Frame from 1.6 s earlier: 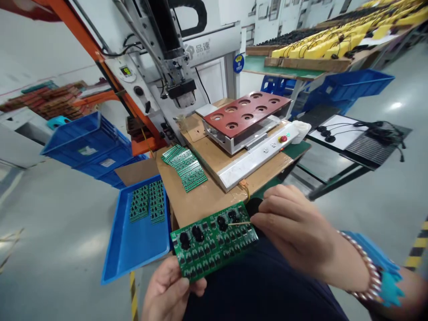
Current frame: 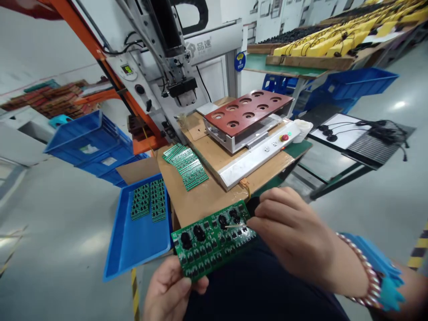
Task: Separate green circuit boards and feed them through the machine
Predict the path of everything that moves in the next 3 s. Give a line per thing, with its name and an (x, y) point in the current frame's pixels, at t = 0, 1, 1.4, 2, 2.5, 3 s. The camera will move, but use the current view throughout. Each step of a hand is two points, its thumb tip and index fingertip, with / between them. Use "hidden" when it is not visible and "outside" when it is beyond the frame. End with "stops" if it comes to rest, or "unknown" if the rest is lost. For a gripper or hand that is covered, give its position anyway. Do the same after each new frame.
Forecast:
thin wooden stick: (236, 226) (239, 224) (238, 222) (240, 217) (237, 222) (240, 225)
right hand: (262, 228)/(247, 230) (263, 224)/(252, 228) (264, 223)/(250, 226) (264, 219)/(250, 220) (259, 223)/(247, 227) (264, 225)/(253, 231)

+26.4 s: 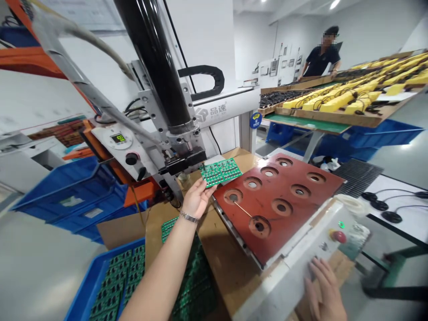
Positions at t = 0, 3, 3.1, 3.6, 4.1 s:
green circuit board: (221, 172) (215, 174) stops
left hand: (207, 180)/(207, 177) (200, 183)/(199, 181) stops

